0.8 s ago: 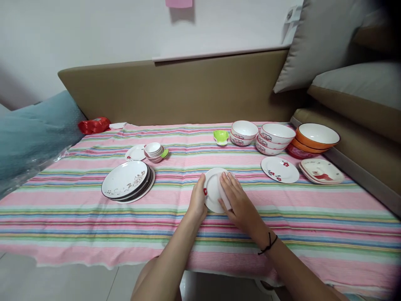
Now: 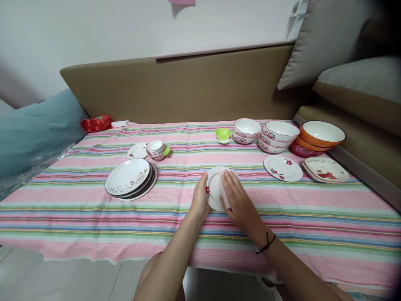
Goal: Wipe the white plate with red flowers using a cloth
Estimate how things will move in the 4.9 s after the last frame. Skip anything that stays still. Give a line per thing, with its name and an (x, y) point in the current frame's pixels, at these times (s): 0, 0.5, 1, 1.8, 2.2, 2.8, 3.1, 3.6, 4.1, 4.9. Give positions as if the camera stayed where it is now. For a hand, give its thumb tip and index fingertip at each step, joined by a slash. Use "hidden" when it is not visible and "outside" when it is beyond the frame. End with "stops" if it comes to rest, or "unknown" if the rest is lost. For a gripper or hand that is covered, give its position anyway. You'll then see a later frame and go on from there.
small white plate with red flowers: (220, 188) (213, 182) (211, 183) (224, 186) (218, 185) (219, 184) (226, 189) (215, 179) (220, 179) (215, 177)
pale pink cloth: (226, 191) (227, 197) (225, 195) (218, 199) (231, 193) (232, 192) (227, 192) (222, 197) (217, 200) (221, 202)
left hand: (208, 171)/(217, 173) (199, 169)/(210, 169) (195, 169)/(204, 169) (208, 172)/(218, 173) (201, 169)/(213, 170) (203, 168)/(214, 169) (211, 173)/(224, 174) (197, 171)/(216, 167) (200, 171)/(219, 170) (195, 168)/(215, 166)
right hand: (222, 197)/(220, 175) (222, 205)/(218, 183) (221, 203)/(216, 182) (214, 209)/(212, 186) (226, 201)/(224, 181) (226, 200)/(224, 180) (222, 198)/(222, 177) (223, 206)/(213, 186) (218, 211)/(208, 190) (223, 212)/(210, 192)

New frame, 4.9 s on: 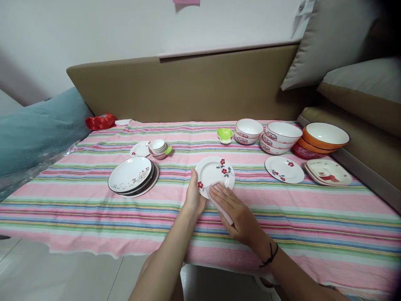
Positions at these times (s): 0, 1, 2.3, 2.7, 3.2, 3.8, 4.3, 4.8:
small white plate with red flowers: (215, 177) (219, 181) (212, 176) (228, 185) (226, 184) (212, 175) (232, 189) (224, 184)
pale pink cloth: (221, 201) (234, 189) (224, 198) (223, 194) (235, 188) (232, 191) (222, 190) (234, 191)
left hand: (195, 167)/(215, 166) (204, 169)/(219, 168) (195, 166)/(211, 163) (212, 173)/(225, 172) (211, 171)/(223, 169) (194, 166)/(208, 161) (212, 175)/(231, 177) (208, 171)/(225, 170)
right hand: (223, 212)/(210, 191) (229, 197)/(226, 177) (224, 207)/(214, 188) (219, 203)/(215, 181) (230, 196)/(228, 176) (227, 200)/(227, 179) (218, 199)/(218, 177) (229, 198)/(228, 177)

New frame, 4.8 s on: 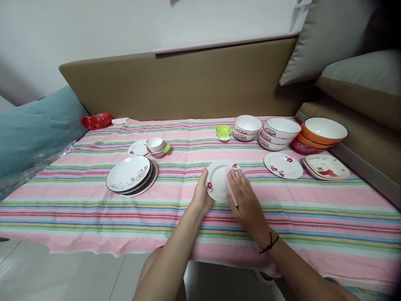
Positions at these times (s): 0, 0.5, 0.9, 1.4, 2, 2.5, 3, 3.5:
small white plate with red flowers: (223, 181) (213, 173) (222, 176) (225, 181) (229, 183) (220, 177) (227, 181) (226, 180)
pale pink cloth: (233, 187) (228, 193) (216, 198) (228, 187) (230, 186) (240, 191) (221, 195) (232, 188)
left hand: (207, 168)/(224, 167) (196, 163)/(212, 160) (204, 167)/(221, 166) (216, 171)/(222, 168) (212, 169)/(226, 168) (202, 164)/(217, 162) (208, 168)/(224, 167) (209, 167)/(224, 166)
right hand: (228, 195)/(227, 174) (226, 200)/(219, 181) (217, 208)/(208, 188) (224, 195)/(224, 174) (224, 195)/(223, 174) (236, 201)/(230, 181) (219, 204)/(212, 184) (228, 195)/(227, 174)

